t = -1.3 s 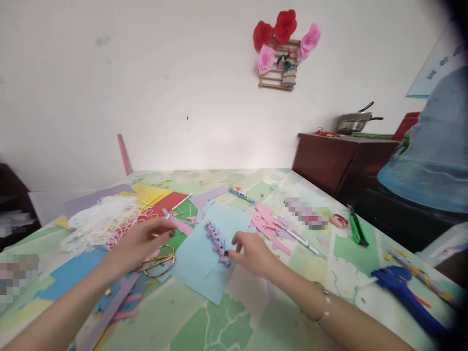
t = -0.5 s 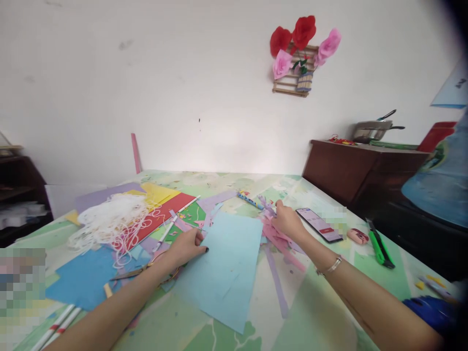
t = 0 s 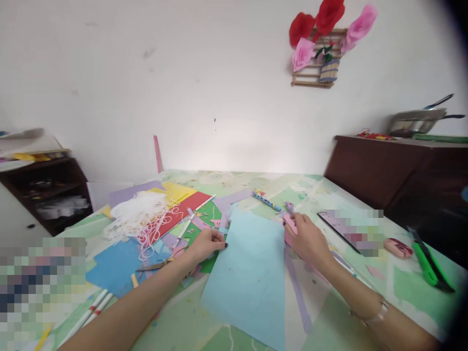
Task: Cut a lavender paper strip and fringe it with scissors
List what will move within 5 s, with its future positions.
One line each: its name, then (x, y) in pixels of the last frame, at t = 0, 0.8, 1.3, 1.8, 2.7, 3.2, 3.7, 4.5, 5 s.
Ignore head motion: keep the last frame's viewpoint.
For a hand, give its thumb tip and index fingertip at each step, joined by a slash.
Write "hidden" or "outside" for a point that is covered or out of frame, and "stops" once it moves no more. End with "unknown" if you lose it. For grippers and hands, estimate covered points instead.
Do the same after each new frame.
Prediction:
lavender paper flower stem: (290, 209) (290, 209) (290, 209) (290, 209) (290, 209) (290, 209) (290, 209) (301, 217) (315, 214)
light blue paper sheet: (249, 271) (247, 213) (293, 183) (296, 193) (316, 204) (242, 265) (235, 265) (251, 261) (251, 261)
left hand: (227, 245)/(223, 247) (218, 214)/(217, 214) (226, 249)/(231, 232) (220, 239)/(230, 234) (218, 231)/(220, 227) (221, 228)/(216, 218) (213, 228)/(209, 214) (287, 214)/(290, 212) (270, 205)/(274, 203)
right hand: (289, 224)/(291, 221) (276, 238)/(274, 240) (320, 216)/(318, 217) (321, 216)/(321, 216) (338, 213)/(339, 210) (275, 266)/(271, 272) (293, 247)/(287, 247) (309, 231)/(306, 228) (327, 225)/(324, 228)

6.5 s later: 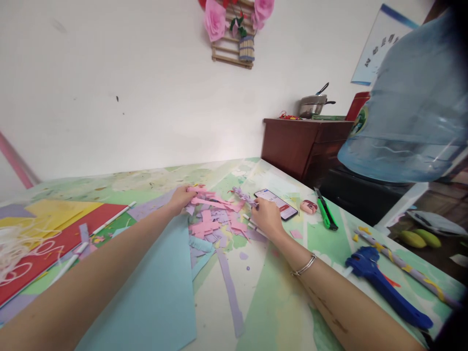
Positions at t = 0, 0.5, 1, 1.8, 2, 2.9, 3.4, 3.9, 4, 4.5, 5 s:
lavender paper flower stem: (245, 198) (237, 197) stops
light blue paper sheet: (154, 292) (154, 292) (154, 292) (154, 292) (154, 292) (154, 292) (154, 292) (154, 292) (154, 292) (154, 292) (121, 305)
pile of pink paper strips: hidden (215, 215) (210, 214) (214, 212) (210, 213) (204, 222) (202, 222) (206, 220) (207, 220) (208, 220) (201, 212)
lavender paper scrap: hidden hidden hidden (214, 208) (211, 198) (222, 200) (227, 201) (228, 214) stops
right hand: (257, 208)/(255, 206) (247, 212)/(239, 211) (224, 233)/(220, 233) (244, 212)/(236, 214) (242, 215)/(233, 214) (233, 212)/(233, 210) (241, 206)/(239, 203) (242, 218)/(233, 218) (244, 220)/(234, 222) (244, 218)/(232, 211) (239, 223)/(231, 222)

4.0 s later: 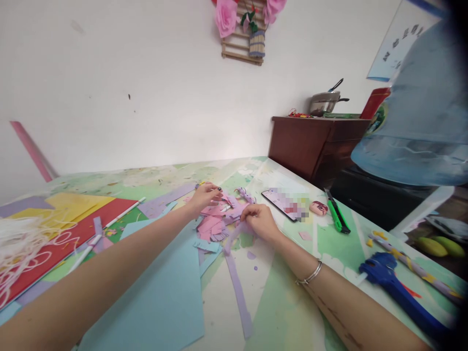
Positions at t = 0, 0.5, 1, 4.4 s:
light blue paper sheet: (159, 291) (159, 291) (149, 287) (196, 247)
pile of pink paper strips: (215, 218) (217, 218) (212, 209) (212, 209)
left hand: (224, 192)/(222, 192) (211, 210)/(215, 202) outside/(152, 312) (123, 176)/(119, 166)
right hand: (251, 219)/(241, 221) (252, 217)/(240, 210) (246, 222)/(238, 221) (233, 238)/(233, 231)

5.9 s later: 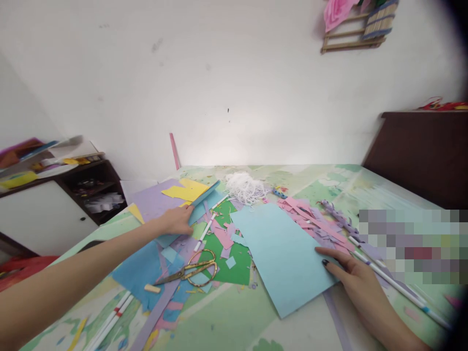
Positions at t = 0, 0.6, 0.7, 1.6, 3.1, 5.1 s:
paper stack with red top sheet: (194, 206) (198, 190) (200, 193) (202, 196) hidden hidden
left hand: (190, 228)/(194, 212) (182, 206)/(195, 201) (181, 209)/(192, 209) (182, 208)/(193, 204) unknown

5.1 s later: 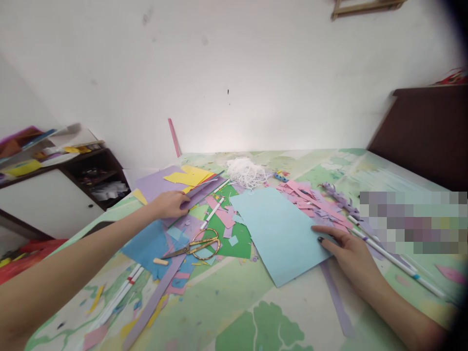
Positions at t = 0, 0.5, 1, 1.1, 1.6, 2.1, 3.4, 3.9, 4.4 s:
lavender paper sheet: hidden (198, 196) (201, 193) (200, 191) (199, 178) (197, 192) (197, 194) (199, 200) (197, 211)
paper stack with red top sheet: hidden (204, 182) (205, 182) (206, 181) (157, 214) (170, 195) (172, 196) (183, 183) (188, 181)
right hand: (323, 240)/(314, 230) (322, 240)/(313, 229) (323, 240)/(313, 229) (323, 240)/(314, 229) (241, 217)/(236, 205) (198, 193)/(199, 200) (199, 196)/(201, 203) (207, 197)/(209, 191) (207, 192)/(210, 195)

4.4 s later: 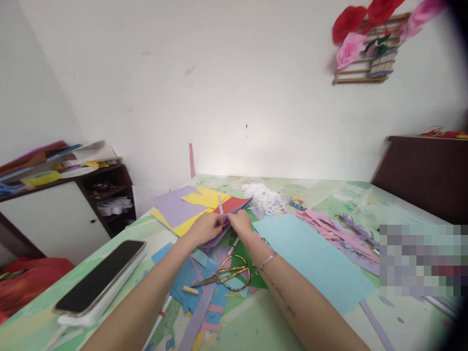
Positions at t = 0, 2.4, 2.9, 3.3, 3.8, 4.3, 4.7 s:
light blue paper sheet: (313, 256) (284, 239) (286, 234) (279, 228) (271, 219) stops
lavender paper sheet: (219, 235) (344, 286) (346, 307) (337, 311) (332, 272) (327, 265) (318, 247)
paper stack with red top sheet: (230, 206) (230, 234) stops
left hand: (221, 227)/(222, 231) (275, 233)/(266, 229) (273, 228)/(267, 225) unknown
right hand: (230, 215)/(231, 219) (407, 290)/(385, 262) (430, 345)/(390, 317) (408, 336)/(381, 320) (381, 295)/(361, 269) outside/(360, 286) (405, 325)/(376, 261)

